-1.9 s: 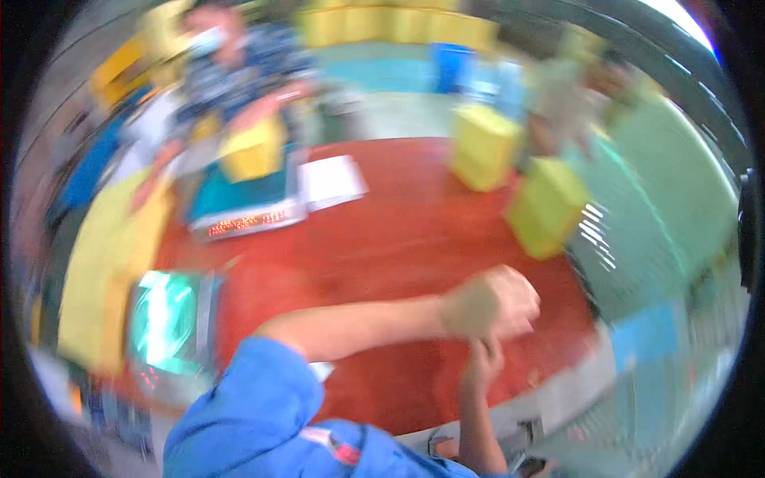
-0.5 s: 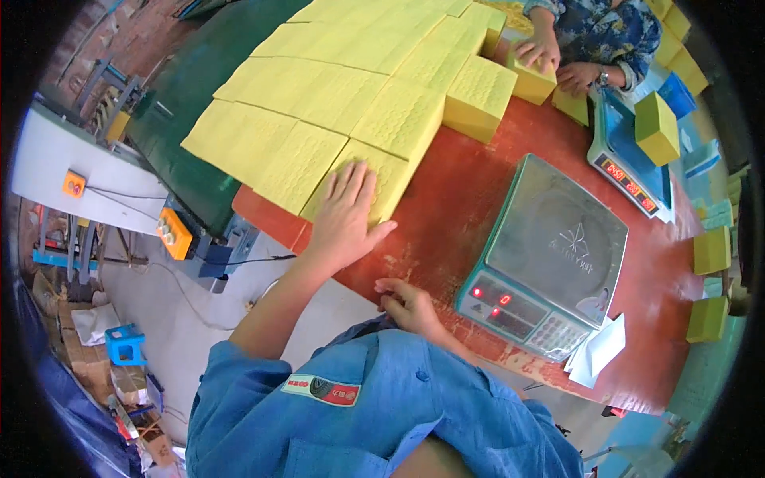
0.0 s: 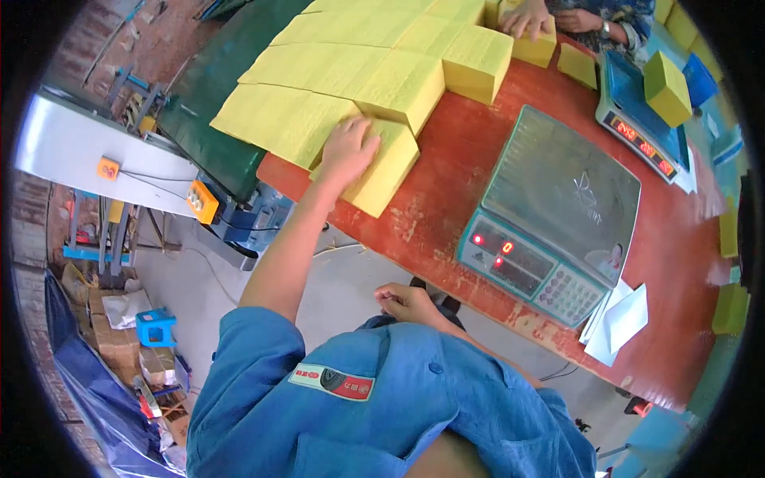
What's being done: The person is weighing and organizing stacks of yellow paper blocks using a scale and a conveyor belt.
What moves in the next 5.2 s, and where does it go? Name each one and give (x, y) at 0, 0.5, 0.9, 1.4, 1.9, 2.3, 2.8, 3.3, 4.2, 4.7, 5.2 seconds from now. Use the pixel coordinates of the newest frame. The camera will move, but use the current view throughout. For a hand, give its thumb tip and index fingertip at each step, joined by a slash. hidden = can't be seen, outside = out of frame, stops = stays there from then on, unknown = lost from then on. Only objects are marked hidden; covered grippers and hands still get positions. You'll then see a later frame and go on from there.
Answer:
yellow paper block: (371, 165) (386, 243) (502, 193) (594, 184) stops
yellow paper block: (476, 63) (476, 63) (476, 63) (476, 63) (476, 63) (476, 63) (491, 84) (465, 142) (388, 236) (368, 245) (642, 173)
left hand: (380, 141)/(367, 122) (369, 240)/(368, 207) (474, 203)/(485, 184) (517, 191)/(546, 198) (553, 225)/(574, 194) (536, 73)/(534, 70) (528, 62)/(517, 56) (502, 118)/(493, 110) (347, 259)/(387, 253) (336, 253)/(356, 237) (608, 127)/(622, 130)
right hand: (382, 300)/(378, 291) (393, 306)/(388, 268) (521, 265)/(534, 243) (608, 190)/(604, 163) (589, 160)/(587, 139) (574, 175)/(586, 133) (447, 246)/(452, 227) (416, 268)/(417, 253) (402, 237)/(419, 224) (412, 261)/(421, 253) (669, 208)/(662, 186)

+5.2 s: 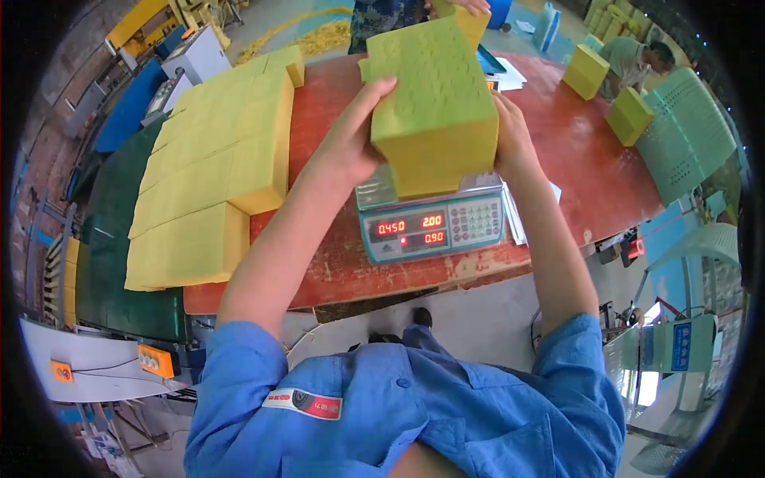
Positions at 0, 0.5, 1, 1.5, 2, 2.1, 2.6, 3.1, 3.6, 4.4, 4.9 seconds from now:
yellow paper block: (426, 179) (426, 179) (426, 179) (425, 164) (426, 166) (426, 166) (426, 166) (426, 166) (430, 188) (456, 219) (570, 204)
yellow paper block: (430, 98) (410, 88) (420, 89) (418, 90) (422, 102) (422, 102) (422, 102) (422, 102) (420, 113) (464, 141) (574, 152)
left hand: (382, 91)/(401, 87) (379, 68)/(389, 76) (389, 68)/(391, 82) (373, 102)/(394, 99) (358, 217)/(389, 202) (365, 238)/(395, 228) (365, 245)/(381, 242) (341, 166)/(355, 159) (392, 146)/(396, 143) (462, 107)/(463, 118) (597, 142)/(587, 143)
right hand: (472, 100)/(461, 94) (449, 88)/(436, 90) (452, 91)/(437, 93) (463, 99)/(438, 99) (504, 229)/(479, 211) (499, 254)/(472, 237) (501, 263)/(474, 253) (500, 203)/(481, 196) (475, 163)/(460, 150) (499, 202)/(480, 201) (603, 190)/(590, 189)

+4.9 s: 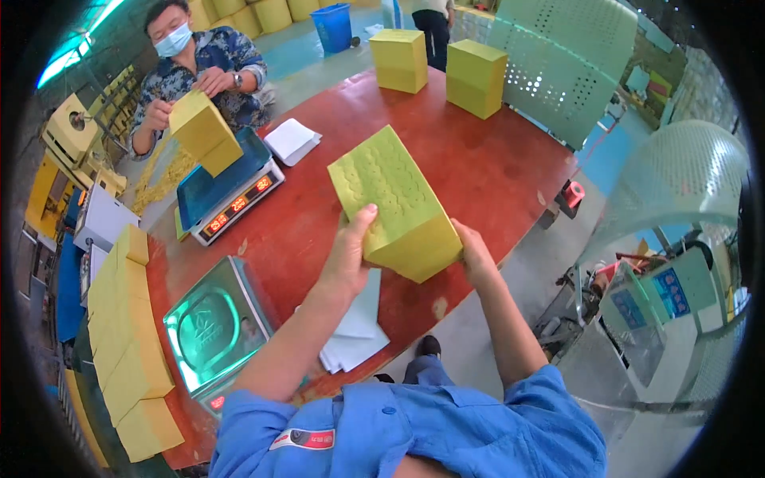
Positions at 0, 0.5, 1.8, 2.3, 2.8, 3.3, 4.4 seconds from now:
yellow paper block: (421, 256) (456, 104) stops
yellow paper block: (388, 197) (458, 72) stops
yellow paper block: (141, 368) (141, 368) (141, 368) (141, 368) (141, 368) (161, 374) (223, 444)
left hand: (368, 206)/(373, 199) (445, 195)/(430, 123) (469, 120)/(468, 84) (230, 415)/(216, 406) (158, 424)/(149, 420) (159, 385)/(153, 383) (224, 454)/(200, 441)
right hand: (452, 220)/(436, 227) (481, 231)/(483, 221) (461, 151)/(461, 145) (278, 374)/(250, 363) (141, 371)/(130, 358) (151, 362)/(145, 350) (264, 448)/(259, 444)

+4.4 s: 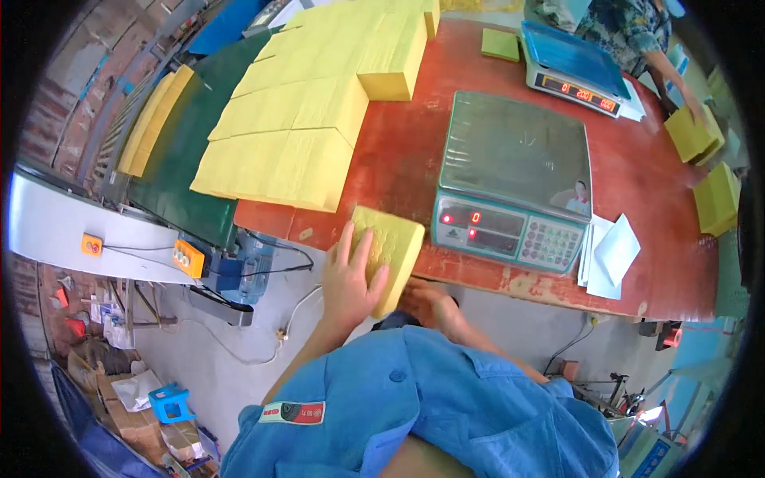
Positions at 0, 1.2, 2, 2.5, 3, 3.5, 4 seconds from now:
yellow paper block: (385, 257) (517, 126) stops
yellow paper block: (390, 66) (390, 66) (396, 73) (413, 121) (378, 217) (380, 220) (357, 257)
left hand: (378, 269)/(364, 234) (391, 157)/(406, 157) (377, 88)/(373, 86) (388, 129)/(379, 127) (338, 246)/(329, 222) (383, 269)/(402, 261) (330, 277)/(351, 262)
right hand: (415, 292)/(403, 282) (464, 124)/(460, 101) (386, 53)/(386, 51) (406, 90)/(409, 89) (390, 182)/(399, 176) (361, 209)/(385, 192) (370, 265)/(401, 252)

